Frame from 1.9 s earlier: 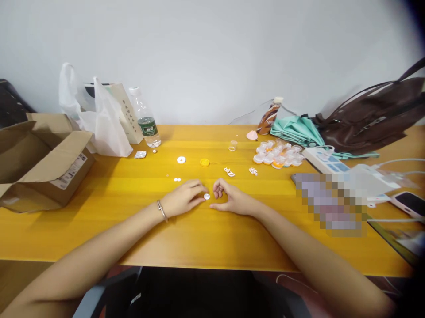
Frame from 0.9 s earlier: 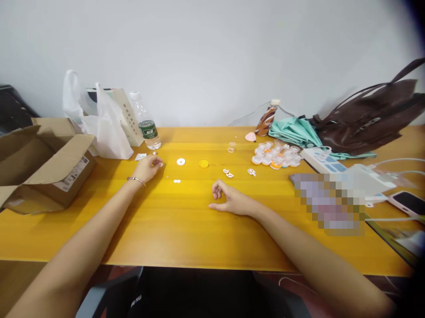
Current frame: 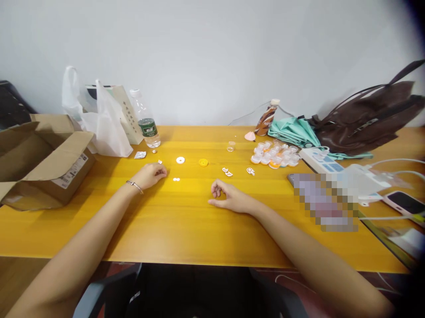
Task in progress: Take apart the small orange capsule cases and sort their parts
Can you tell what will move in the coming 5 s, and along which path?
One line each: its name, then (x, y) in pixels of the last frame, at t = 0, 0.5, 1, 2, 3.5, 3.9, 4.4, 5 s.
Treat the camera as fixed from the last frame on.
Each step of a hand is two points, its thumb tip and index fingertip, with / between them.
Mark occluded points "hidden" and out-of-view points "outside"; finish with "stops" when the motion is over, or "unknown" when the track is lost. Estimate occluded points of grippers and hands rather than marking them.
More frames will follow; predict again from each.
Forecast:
orange capsule base: hidden hidden (261, 156) (210, 211) (207, 209) (205, 209) (206, 208) (206, 215)
clear capsule dome: hidden hidden (260, 152) (210, 204) (207, 206) (205, 205) (206, 204) (205, 208)
left hand: (165, 174)/(165, 176) (163, 173)/(162, 174) (165, 166)/(166, 163) (210, 208)/(216, 196) (207, 214)/(212, 206) (208, 215)/(210, 208) (210, 212)/(204, 209) (209, 219)/(214, 202)
right hand: (209, 202)/(213, 195) (259, 155)/(263, 147) (254, 153)/(259, 145) (210, 218)/(206, 206) (209, 219)/(203, 208) (207, 221)/(202, 211) (206, 218)/(202, 209) (206, 221)/(204, 208)

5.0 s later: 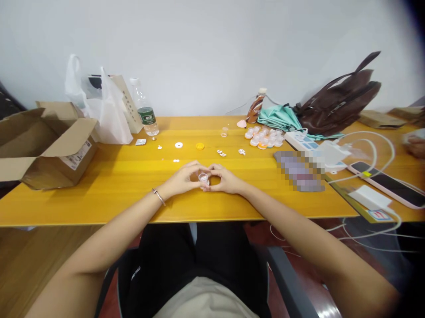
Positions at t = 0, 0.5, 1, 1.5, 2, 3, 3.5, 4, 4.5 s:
clear capsule dome: (204, 178) (207, 181) (206, 179) (206, 179) (206, 176) (226, 136) (232, 132) stops
left hand: (207, 184)/(211, 172) (207, 187)/(218, 174) (208, 187)/(215, 175) (210, 191)/(211, 175) (208, 188)/(204, 179) stops
right hand: (205, 189)/(203, 180) (208, 193)/(203, 180) (208, 192)/(204, 182) (207, 192)/(207, 183) (206, 191)/(207, 168) (221, 142)/(227, 134) (231, 135)/(237, 129) (233, 135)/(236, 130) (209, 168)/(209, 166)

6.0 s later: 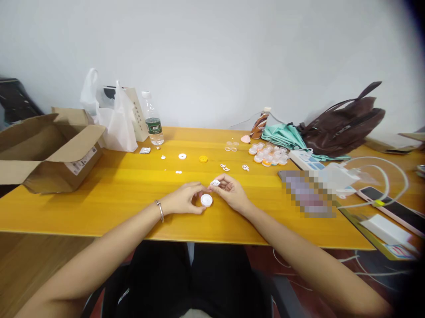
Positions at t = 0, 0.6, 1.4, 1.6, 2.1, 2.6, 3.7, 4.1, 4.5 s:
white plastic lattice piece: (215, 183) (212, 172) (216, 181) (215, 182) (213, 177) (213, 177) (210, 174) (208, 175) (211, 180)
left hand: (204, 208)/(209, 196) (212, 180)/(214, 174) (209, 187)/(214, 184) (209, 189)/(213, 184) (209, 180)/(211, 180) (211, 178)/(212, 179) (211, 180)/(215, 182) (209, 178)/(212, 187) (203, 178)/(204, 185)

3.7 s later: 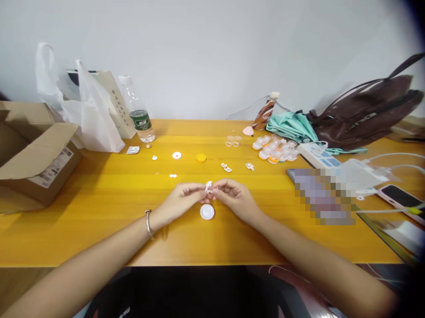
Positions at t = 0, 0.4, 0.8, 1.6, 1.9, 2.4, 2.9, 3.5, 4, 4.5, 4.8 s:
white plastic lattice piece: (209, 188) (207, 189) (211, 198) (229, 169) (232, 168) stops
white plastic lattice piece: hidden hidden (201, 185) (206, 189) (206, 186) (211, 196) (212, 197) (209, 192) (209, 193) (216, 183) (231, 165)
white plastic lattice piece: hidden hidden (201, 186) (205, 189) (205, 186) (210, 195) (210, 196) (208, 192) (207, 192) (199, 181) (200, 182)
left hand: (211, 193)/(215, 195) (208, 189)/(212, 199) (201, 190)/(202, 197) (203, 190)/(199, 197) (203, 188)/(202, 192) (208, 192)/(205, 192) (207, 195)/(208, 205) (205, 191)/(207, 202) (204, 191)/(205, 201) (196, 183)/(197, 190) (196, 184)/(197, 191)
right hand: (213, 192)/(212, 191) (211, 196)/(210, 197) (217, 205)/(213, 205) (232, 171)/(230, 171) (231, 168)/(230, 167) (211, 193)/(208, 193) (211, 192)/(216, 198) (210, 186)/(211, 189) (209, 190)/(213, 193) (219, 182)/(220, 182) (232, 162)/(233, 165)

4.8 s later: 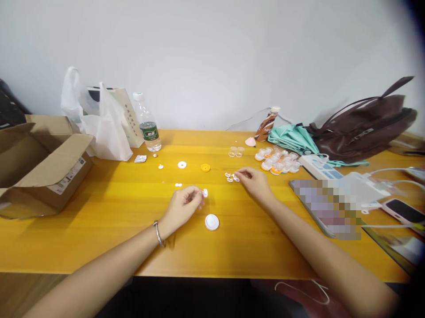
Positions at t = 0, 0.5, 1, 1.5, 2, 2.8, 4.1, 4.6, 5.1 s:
white round capsule disc: (212, 222) (212, 222) (212, 222) (212, 222) (212, 222) (212, 222) (212, 219) (228, 168) (218, 166)
white plastic lattice piece: (205, 193) (209, 198) (216, 205) (261, 176) (254, 176) (259, 177) (262, 180) stops
left hand: (201, 195)/(203, 201) (208, 200)/(210, 209) (216, 205)/(216, 219) (213, 204)/(213, 209) (208, 181)/(209, 169) (188, 174)/(191, 165) (210, 230)/(210, 216) stops
right hand: (235, 173)/(237, 176) (230, 177)/(229, 177) (218, 209)/(217, 200) (262, 178)/(262, 178) (257, 183)/(250, 178) (263, 180)/(258, 177) (213, 228)/(210, 217) (226, 173)/(228, 161) (220, 167)/(222, 161)

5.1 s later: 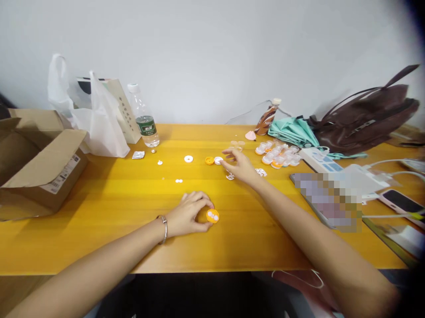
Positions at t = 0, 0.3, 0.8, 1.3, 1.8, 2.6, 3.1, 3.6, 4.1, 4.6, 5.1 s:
tiny white round piece: (210, 214) (210, 213) (210, 214) hidden hidden (180, 185) stops
tiny white round piece: (216, 218) (217, 217) (216, 215) (215, 215) (215, 214) (216, 214) (207, 206) (198, 199) (189, 191) (178, 185) (178, 186)
left hand: (211, 224)/(214, 211) (211, 224)/(214, 208) (211, 216)/(209, 213) (209, 214)/(208, 214) (193, 196)/(193, 198) (218, 217)/(217, 215) (219, 214)/(215, 212) (219, 215)/(212, 213) (187, 192)/(188, 191) (175, 186)/(177, 185) (209, 209)/(207, 205)
right hand: (221, 162)/(223, 155) (216, 231)/(219, 204) (213, 223)/(212, 209) (212, 224)/(216, 215) (212, 222)/(215, 213) (211, 224)/(216, 213) (211, 224)/(219, 214) (212, 223)/(220, 214) (211, 223)/(213, 211) (213, 219)/(213, 209) (214, 217)/(211, 207)

